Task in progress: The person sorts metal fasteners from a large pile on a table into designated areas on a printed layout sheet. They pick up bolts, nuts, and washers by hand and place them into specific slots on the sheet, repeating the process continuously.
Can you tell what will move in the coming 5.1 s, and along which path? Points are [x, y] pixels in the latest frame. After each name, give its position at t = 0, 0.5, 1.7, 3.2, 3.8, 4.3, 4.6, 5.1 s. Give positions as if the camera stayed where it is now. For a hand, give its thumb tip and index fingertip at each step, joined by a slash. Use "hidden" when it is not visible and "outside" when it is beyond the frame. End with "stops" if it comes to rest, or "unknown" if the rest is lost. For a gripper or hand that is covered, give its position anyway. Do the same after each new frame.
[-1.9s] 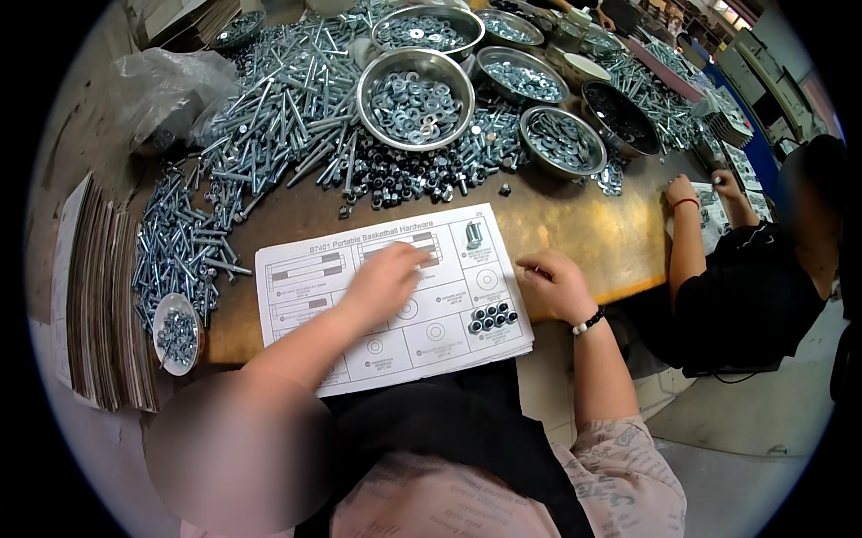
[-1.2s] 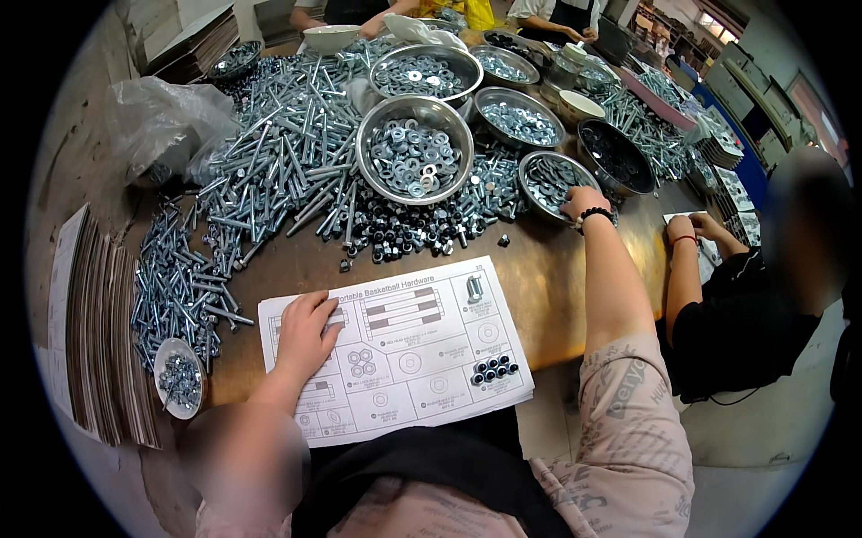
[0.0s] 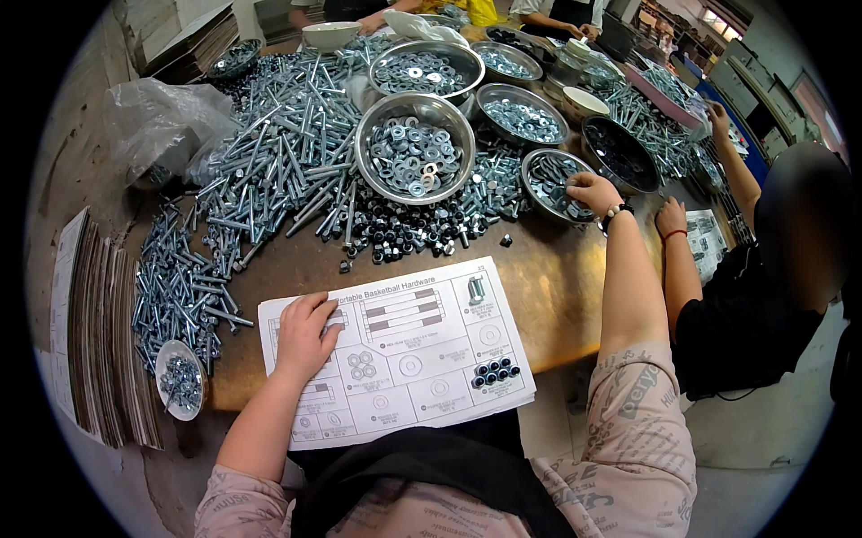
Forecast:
large flat washers: hidden [555, 230] [487, 335] stops
bunch of long steel bolts: hidden hidden hidden hidden [298, 170] [284, 222] [296, 304] [397, 318]
left hand: [336, 330]/[333, 305] [335, 326]/[333, 303] [337, 321]/[333, 299] [326, 184]/[325, 170] [320, 178]/[314, 170] [323, 211]/[320, 203] [362, 280]/[362, 267] [401, 317]/[393, 297]
right hand: [567, 190]/[566, 184] [560, 218]/[549, 205] [480, 331]/[485, 311] [394, 256]/[392, 244] [427, 269]/[426, 260] [426, 259]/[415, 242] [396, 263]/[377, 260] [458, 253]/[454, 239]

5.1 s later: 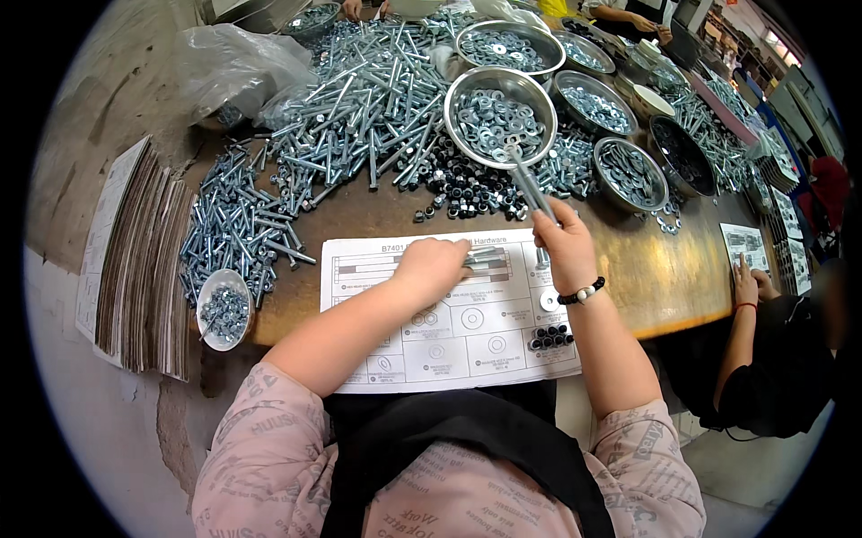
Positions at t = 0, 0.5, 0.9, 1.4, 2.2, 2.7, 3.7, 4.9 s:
bunch of long steel bolts: [482, 257] [463, 272] [466, 274] [478, 273] [482, 266] [459, 269] stops
left hand: [467, 274]/[461, 254] [429, 297]/[434, 249] [436, 300]/[452, 254] [444, 297]/[456, 261] [470, 286]/[464, 248] [301, 254]/[306, 231] [279, 240]/[281, 209] [292, 191]/[298, 198]
right hand: [534, 216]/[530, 204] [492, 267]/[484, 257] [505, 285]/[492, 269] [507, 266]/[502, 240] [541, 228]/[513, 220] [486, 241]/[474, 231] [427, 270]/[415, 268] [355, 268]/[358, 241]

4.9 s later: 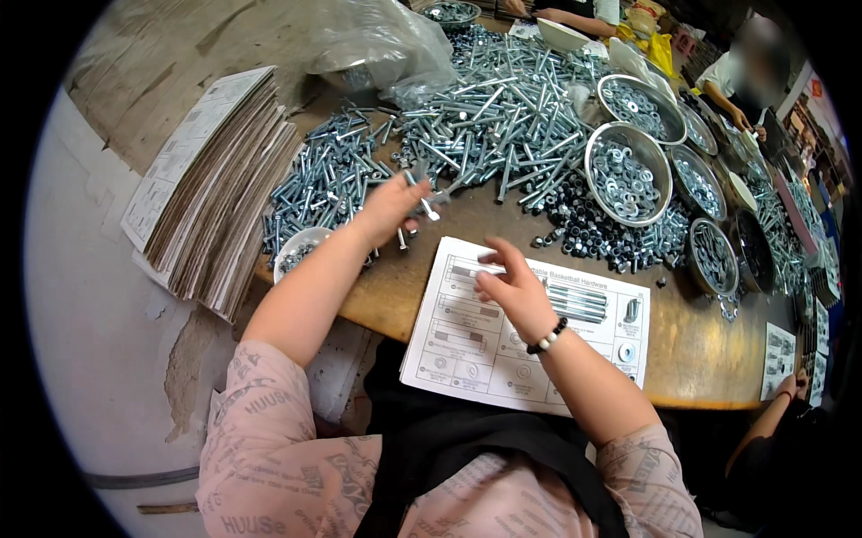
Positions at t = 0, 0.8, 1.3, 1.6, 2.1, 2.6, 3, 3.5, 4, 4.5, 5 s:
bunch of short steel bolts: [422, 196] [475, 213] [505, 234] [454, 335] stops
left hand: [429, 177]/[428, 185] [383, 203]/[381, 188] [440, 215]/[452, 218] [449, 312]/[450, 299] [443, 345]/[453, 324] [439, 341]/[450, 319] [338, 271]/[335, 258] [337, 271]/[338, 257] [435, 371]/[440, 355] [459, 319]/[461, 296] [542, 242]/[546, 232]
right hand: [479, 273]/[482, 247] [475, 227]/[470, 223] [498, 253]/[487, 246] [473, 350]/[481, 337] [488, 350]/[490, 335] [489, 353]/[488, 332] [523, 342]/[524, 321] [531, 337]/[531, 320] [530, 341]/[529, 324] [576, 290]/[577, 281] [578, 249]/[577, 242]

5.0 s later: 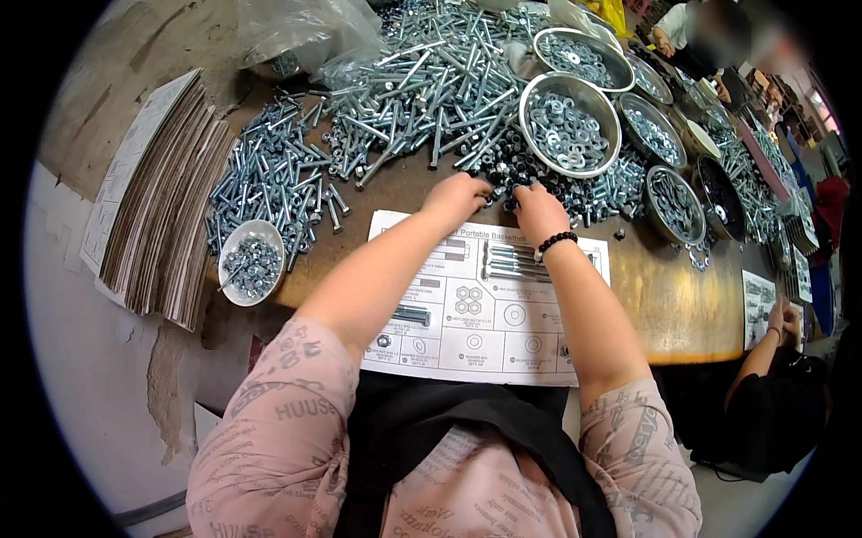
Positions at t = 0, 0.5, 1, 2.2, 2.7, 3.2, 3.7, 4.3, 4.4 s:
bunch of large hex nuts: hidden hidden hidden hidden hidden [358, 206] [363, 203] [458, 279] [468, 286]
left hand: [482, 204]/[486, 194] [410, 176]/[405, 160] [338, 132]/[333, 123] [420, 174]/[378, 155] [357, 157]/[350, 140] [356, 220]/[350, 201] [354, 212]/[354, 199] [448, 289]/[457, 269] [457, 297]/[468, 277]
right hand: [522, 207]/[521, 201] [519, 211]/[518, 198] [416, 272]/[417, 270] [408, 222]/[409, 218] [421, 187]/[421, 177] [374, 202]/[369, 196] [374, 209]/[370, 201] [476, 292]/[475, 282] [482, 297]/[487, 287]

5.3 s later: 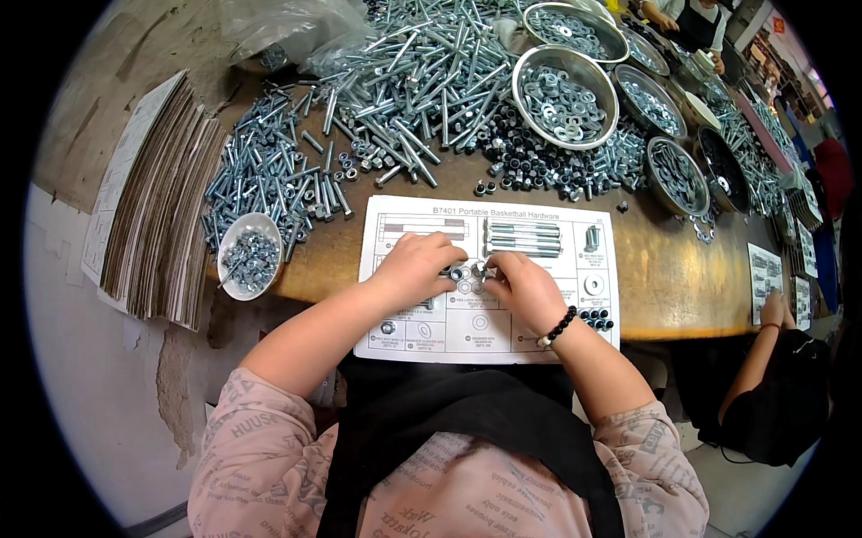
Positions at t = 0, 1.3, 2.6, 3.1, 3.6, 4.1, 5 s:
small flat washers: hidden hidden hidden hidden [565, 95] [514, 214] [540, 321]
left hand: [450, 288]/[462, 262] [454, 293]/[461, 266] [404, 265]/[396, 247] [388, 268]/[381, 249] [385, 261]/[377, 242] [519, 231]/[520, 190] [529, 325]/[543, 312]
right hand: [490, 284]/[493, 267] [482, 301]/[470, 271] [575, 113]/[570, 107] [561, 96]/[556, 97] [561, 103]/[564, 99] [519, 233]/[522, 218] [637, 293]/[638, 279]

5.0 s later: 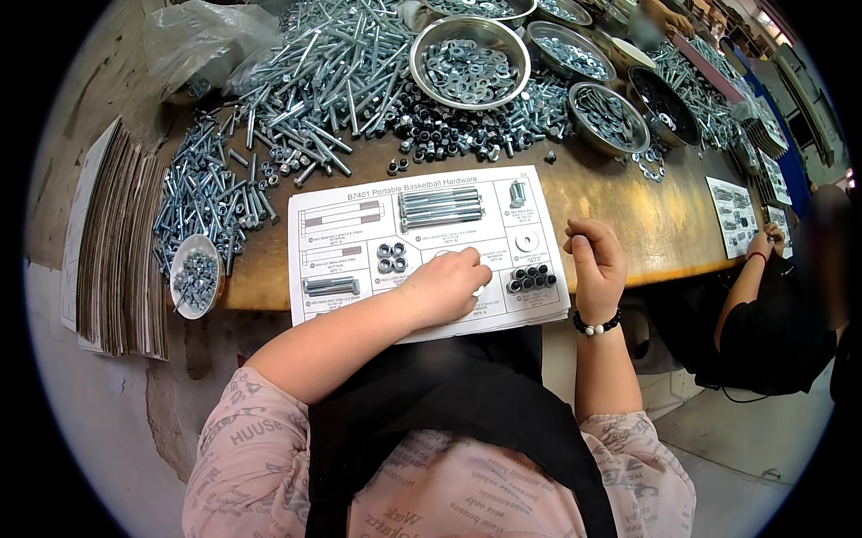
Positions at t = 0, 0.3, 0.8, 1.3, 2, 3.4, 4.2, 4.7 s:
printed hardware layout sheet: [424, 253] [424, 253] [430, 257] [423, 261] [519, 258] [629, 233] stops
left hand: [468, 296]/[481, 280] [432, 273]/[445, 248] [296, 225]/[297, 197] [296, 221]/[298, 197] [383, 204]/[395, 175] [448, 220]/[458, 198] [281, 192]/[275, 162] [299, 204]/[297, 180]
right hand: [573, 240]/[570, 225] [569, 258]/[567, 244] [574, 286]/[576, 268] [572, 296]/[569, 281] [637, 297]/[633, 284] [676, 232]/[676, 221] [372, 230]/[367, 224] [313, 200]/[322, 189]

